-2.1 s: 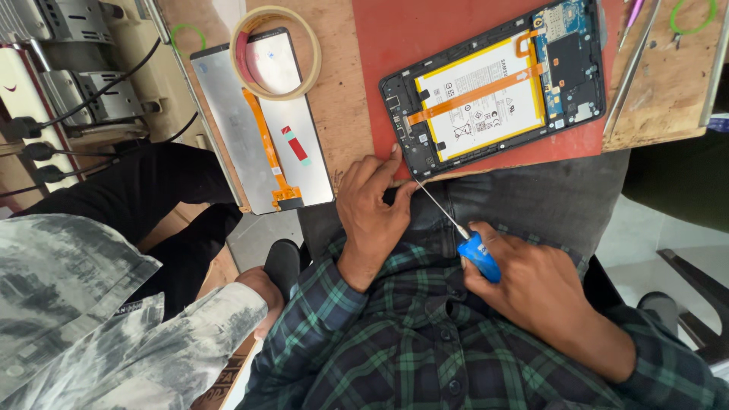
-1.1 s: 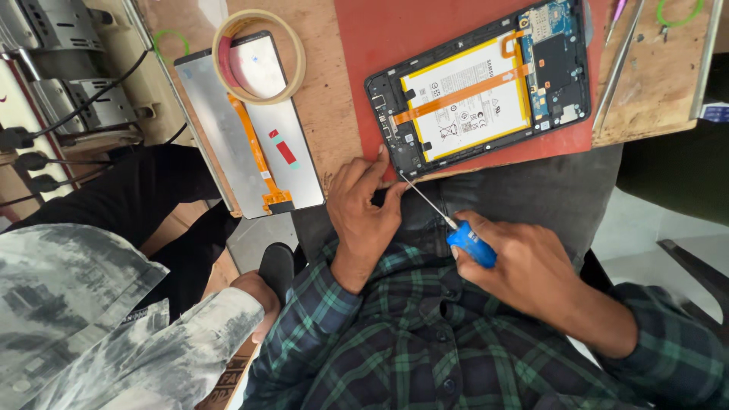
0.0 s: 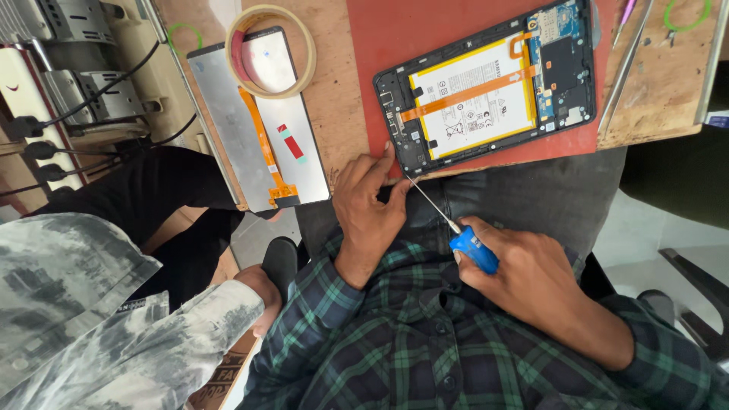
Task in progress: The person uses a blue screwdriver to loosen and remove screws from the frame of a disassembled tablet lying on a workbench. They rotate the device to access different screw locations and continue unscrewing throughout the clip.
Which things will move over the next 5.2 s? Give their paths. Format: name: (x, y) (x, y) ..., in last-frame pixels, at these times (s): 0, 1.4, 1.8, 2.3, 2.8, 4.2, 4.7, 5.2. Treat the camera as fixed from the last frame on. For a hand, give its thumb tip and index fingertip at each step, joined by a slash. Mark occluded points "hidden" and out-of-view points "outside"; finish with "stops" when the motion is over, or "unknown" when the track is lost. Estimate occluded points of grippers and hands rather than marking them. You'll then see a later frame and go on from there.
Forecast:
blue electric screwdriver: (467, 243) (509, 172) (513, 163) (519, 157) (511, 155) (508, 163) (531, 202) (502, 228)
left hand: (409, 184)/(393, 145) (409, 183)/(388, 139) (410, 183)/(387, 141) (409, 183)/(388, 140) (409, 183)/(387, 140) (411, 178)/(409, 161) (381, 180)/(390, 167) (452, 178)/(460, 163)
right hand: (461, 260)/(462, 218) (532, 188)/(503, 149) (536, 187)/(496, 141) (551, 185)/(514, 127) (537, 172)/(503, 127) (532, 182)/(501, 136) (541, 230)/(524, 179) (502, 234)/(483, 221)

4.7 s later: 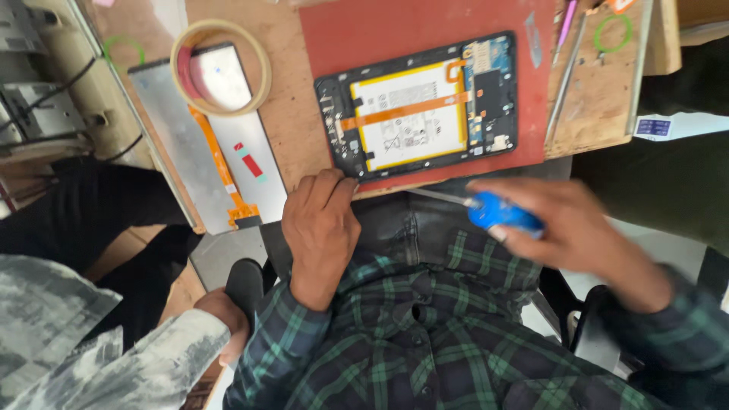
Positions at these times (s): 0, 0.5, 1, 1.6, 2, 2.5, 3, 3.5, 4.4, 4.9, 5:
blue electric screwdriver: (487, 210) (463, 236) (458, 249) (436, 265) (430, 263) (486, 194) (441, 168) (431, 169) (444, 168) (459, 167) (460, 167)
left hand: (345, 196)/(353, 182) (413, 193)/(420, 177) (445, 208)/(456, 225) (290, 206)/(326, 213) (296, 283)/(315, 291) (418, 256)/(399, 248) (362, 229)/(337, 197) (376, 247)/(357, 217) (379, 245)/(354, 205) (365, 243)/(348, 199) (364, 242)/(351, 195)
right hand: (498, 236)/(480, 188) (463, 242)/(445, 229) (456, 225)/(439, 231) (439, 257)/(433, 268) (433, 280)/(421, 249) (500, 218)/(489, 166) (452, 181)/(434, 142) (443, 183)/(426, 144) (458, 182)/(441, 142) (474, 182)/(457, 139) (477, 183)/(460, 141)

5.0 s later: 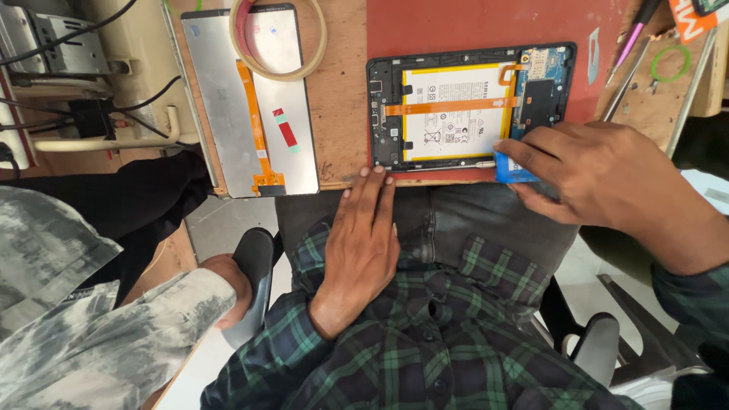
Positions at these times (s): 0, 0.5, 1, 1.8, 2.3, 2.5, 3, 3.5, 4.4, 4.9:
blue electric screwdriver: (505, 166) (523, 169) (536, 169) (567, 174) (546, 184) (558, 186) (630, 190) (611, 201) (557, 219) (522, 237)
left hand: (391, 227)/(389, 177) (410, 233)/(400, 176) (419, 234)/(411, 176) (417, 232)/(411, 174) (413, 229)/(405, 173) (414, 218)/(409, 172) (460, 176)/(466, 167) (439, 174)/(452, 162) (511, 208)/(516, 169) (531, 193)/(532, 194)
right hand: (519, 185)/(511, 140) (536, 193)/(529, 145) (549, 190)/(542, 145) (581, 192)/(575, 151) (562, 200)/(556, 157) (569, 204)/(562, 162) (625, 198)/(631, 168) (612, 210)/(606, 181) (569, 230)/(551, 199) (542, 251)/(514, 213)

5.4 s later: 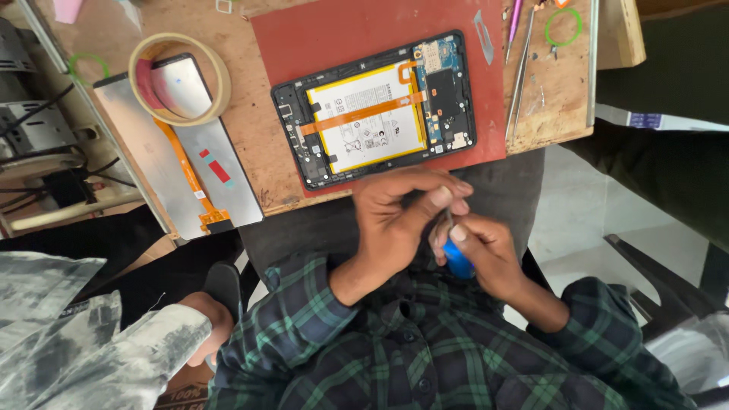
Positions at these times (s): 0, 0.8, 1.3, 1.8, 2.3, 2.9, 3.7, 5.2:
blue electric screwdriver: (454, 249) (468, 256) (599, 202) (512, 164) (413, 107) (414, 108) (413, 108) (426, 118)
opened tablet with exposed battery: (376, 112) (392, 144) (376, 125) (394, 125) (388, 131) stops
left hand: (440, 177)/(447, 194) (401, 155)/(381, 108) (363, 154)/(336, 128) (326, 182)/(318, 192) (397, 194)/(373, 123) (399, 192)/(377, 122) unknown
right hand: (450, 233)/(438, 247) (472, 275)/(453, 238) (648, 214)/(583, 192) (503, 175)/(520, 118) (410, 128)/(405, 75) (411, 122)/(407, 72) (413, 125)/(408, 76) (423, 136)/(422, 86)

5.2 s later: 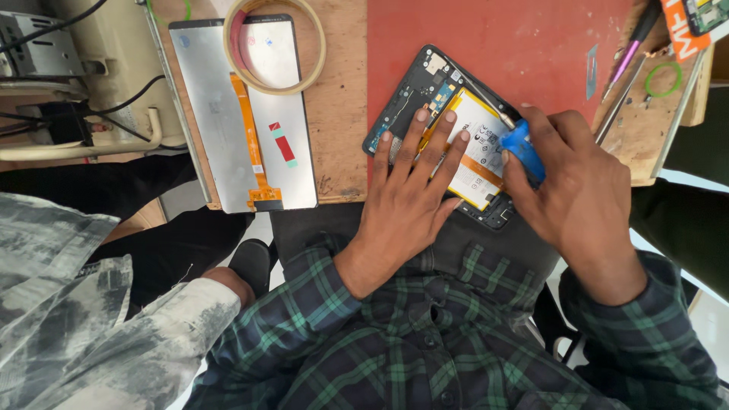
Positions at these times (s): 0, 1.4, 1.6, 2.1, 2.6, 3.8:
blue electric screwdriver: (517, 140) (533, 151) (545, 153) (540, 154) (550, 162) (528, 144)
right hand: (508, 157)/(523, 108) (525, 168)/(540, 117) (537, 168)/(555, 122) (533, 168)/(548, 123) (543, 177)/(561, 135) (520, 160)/(535, 111)

